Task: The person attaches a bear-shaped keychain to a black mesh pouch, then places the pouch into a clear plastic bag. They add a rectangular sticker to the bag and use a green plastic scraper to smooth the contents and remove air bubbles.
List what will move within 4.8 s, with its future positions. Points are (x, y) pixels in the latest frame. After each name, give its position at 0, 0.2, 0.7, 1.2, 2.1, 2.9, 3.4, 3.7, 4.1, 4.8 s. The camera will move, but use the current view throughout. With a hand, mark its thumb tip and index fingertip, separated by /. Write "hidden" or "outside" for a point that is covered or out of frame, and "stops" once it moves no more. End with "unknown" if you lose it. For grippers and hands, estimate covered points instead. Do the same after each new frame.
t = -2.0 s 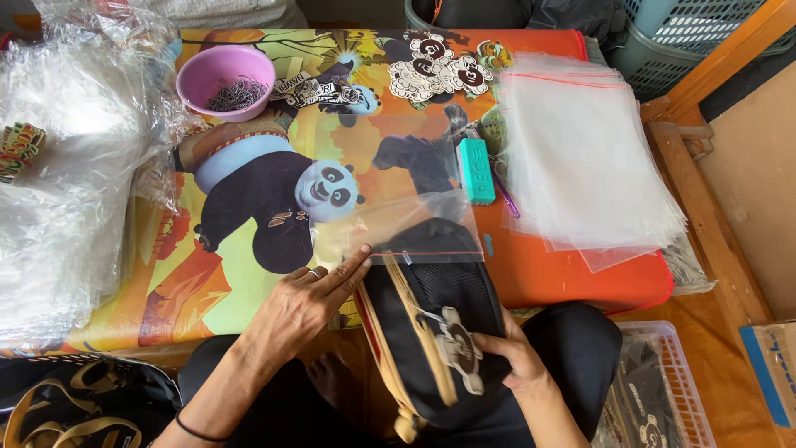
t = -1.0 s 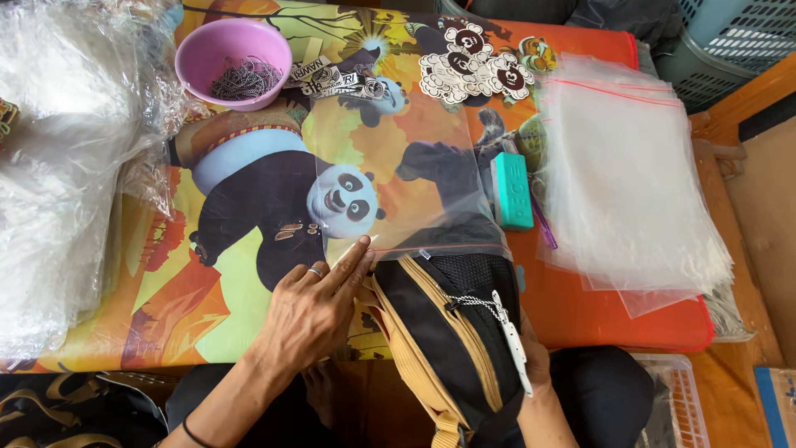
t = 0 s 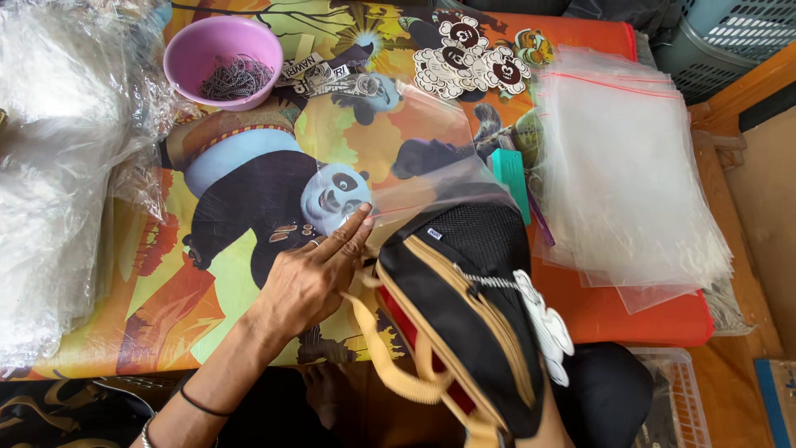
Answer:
black mesh pouch with tan zippers and bear tag: (463, 317) (434, 289) (424, 240) (431, 268) (423, 241) (423, 241) (414, 214) (406, 212) (406, 212) (401, 195)
clear plastic zip bag: (404, 159) (401, 158) (391, 127) (392, 143) (392, 154) (398, 151) (399, 149) (397, 148) (400, 158) (397, 177)
left hand: (342, 268)/(372, 218) (340, 266)/(365, 215) (330, 231)/(360, 196) (331, 259)/(367, 233) (380, 300)/(365, 256) (388, 312)/(342, 221) (380, 265)/(354, 222) (342, 248)/(354, 236) (372, 296)/(359, 250) (343, 269)/(337, 262)
right hand: (489, 323)/(489, 285) (473, 295)/(479, 254) (444, 254)/(453, 210) (453, 278)/(457, 234) (470, 233)/(478, 199) (491, 237)/(482, 225) (476, 230)/(474, 238) (472, 235)/(464, 231) (443, 291)/(461, 232) (474, 255)/(474, 252)

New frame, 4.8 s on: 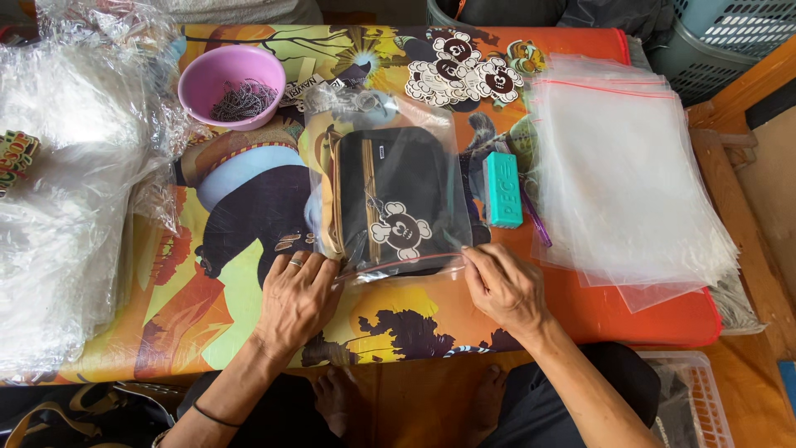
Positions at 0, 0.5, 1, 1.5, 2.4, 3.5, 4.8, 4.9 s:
black mesh pouch with tan zippers and bear tag: (391, 199) (388, 190) (388, 190) (387, 177) stops
left hand: (340, 273)/(334, 267) (337, 274)/(327, 272) (358, 268)/(361, 235) (360, 276)/(373, 241) (365, 291)/(350, 230) (365, 293)/(344, 231) (370, 296)/(361, 239) (370, 296)/(362, 239)
right hand: (466, 256)/(465, 253) (445, 263)/(458, 267) (403, 315)/(415, 315) (358, 275)/(347, 237) (430, 106)/(448, 110) (446, 86)/(455, 72) (310, 90)/(340, 100) (316, 95)/(323, 89)

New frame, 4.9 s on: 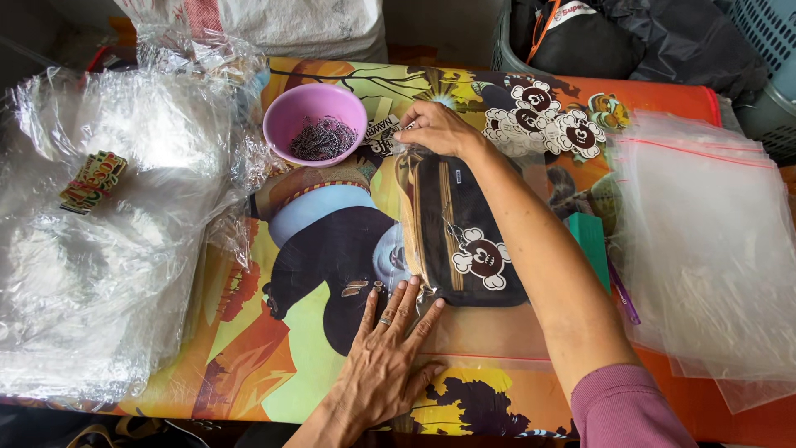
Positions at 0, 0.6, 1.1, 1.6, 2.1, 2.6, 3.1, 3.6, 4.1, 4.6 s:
clear plastic zip bag: (470, 251) (471, 250) (483, 262) stops
left hand: (446, 363)/(444, 301) (447, 363)/(435, 293) (439, 341)/(424, 274) (436, 356)/(413, 285) (456, 343)/(435, 270) (450, 340)/(427, 265) (442, 336)/(420, 267) (433, 335)/(415, 275) (435, 353)/(412, 283) (437, 350)/(413, 282)
right hand: (397, 139)/(403, 132) (403, 130)/(404, 109) (490, 230)/(494, 196) (504, 328)/(508, 279) (511, 329)/(514, 281) (581, 290)/(590, 257) (583, 258)/(582, 254) (442, 131)/(439, 127) (385, 136)/(388, 117) (382, 139)/(389, 123)

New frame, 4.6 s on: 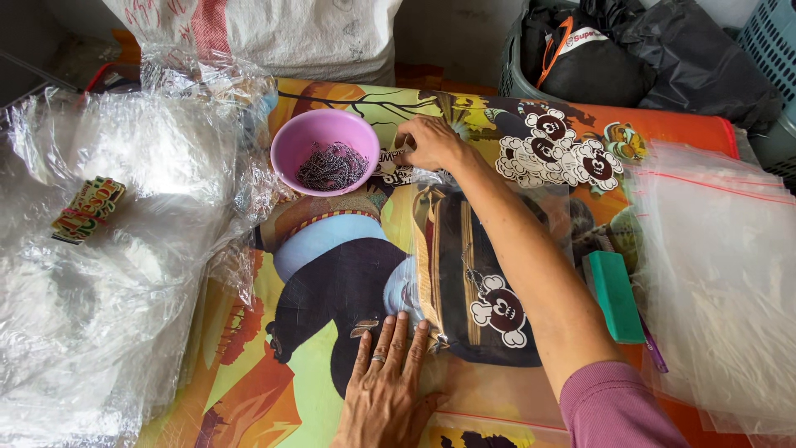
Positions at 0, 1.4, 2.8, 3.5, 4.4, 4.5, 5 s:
rectangular white NAWRI sticker: (396, 153) (526, 263) (567, 411) (577, 381) (579, 432) (580, 427) (604, 389)
left hand: (449, 396)/(426, 324) (446, 378)/(421, 307) (503, 370)/(494, 344) (512, 394)/(498, 362) (505, 383)/(505, 370) (510, 389)/(508, 374) (466, 418)/(469, 398)
right hand: (391, 165)/(398, 148) (516, 264)/(526, 257) (532, 366)/(525, 354) (558, 358)/(551, 342) (535, 396)/(527, 366) (535, 391)/(529, 360) (572, 356)/(580, 321)

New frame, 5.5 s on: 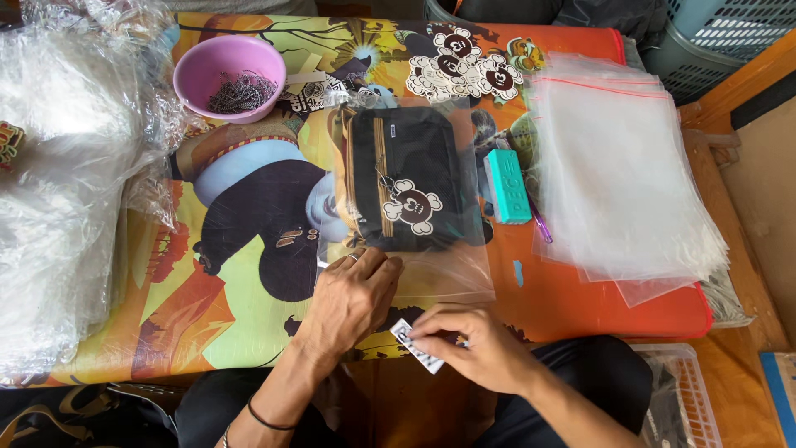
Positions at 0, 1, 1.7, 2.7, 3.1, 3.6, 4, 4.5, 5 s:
rectangular white NAWRI sticker: (417, 346) (373, 185) (370, 173) stops
green plastic scraper block: (507, 185) (507, 185) (507, 185) (507, 185) (507, 185) (507, 185) (504, 184) (403, 171) (374, 131)
left hand: (393, 268)/(393, 273) (406, 280)/(417, 274) (403, 281)/(414, 277) (405, 280)/(414, 275) (415, 297)/(403, 289) (414, 240)/(397, 186) (417, 257)/(387, 191) (412, 261)/(390, 202) (412, 261)/(390, 201)
right hand: (417, 339)/(410, 337) (353, 204)/(369, 172) (363, 226)/(360, 186) (351, 230)/(361, 193) (385, 293)/(366, 247) (435, 237)/(439, 192) (491, 193)/(513, 166) (416, 190)/(397, 160) (388, 150)/(374, 116)

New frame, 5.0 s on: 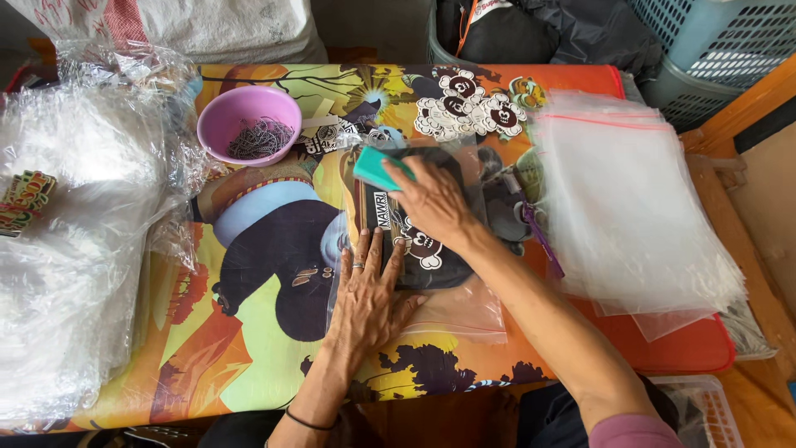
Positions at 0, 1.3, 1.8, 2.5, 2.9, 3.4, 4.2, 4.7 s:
green plastic scraper block: (387, 172) (457, 157) (448, 248) (413, 313) (462, 320) (340, 318) (440, 323) (402, 194)
left hand: (426, 298)/(403, 239) (425, 302)/(403, 242) (432, 313)/(404, 244) (363, 345)/(345, 301) (378, 388)/(349, 339) (366, 398)/(342, 348) (395, 355)/(375, 295) (399, 334)/(372, 276)
right hand: (400, 188)/(386, 157) (458, 176)/(460, 148) (463, 268)/(445, 237) (437, 326)/(409, 301) (479, 342)/(461, 305) (368, 322)/(350, 301) (454, 346)/(439, 304) (419, 215)/(409, 185)

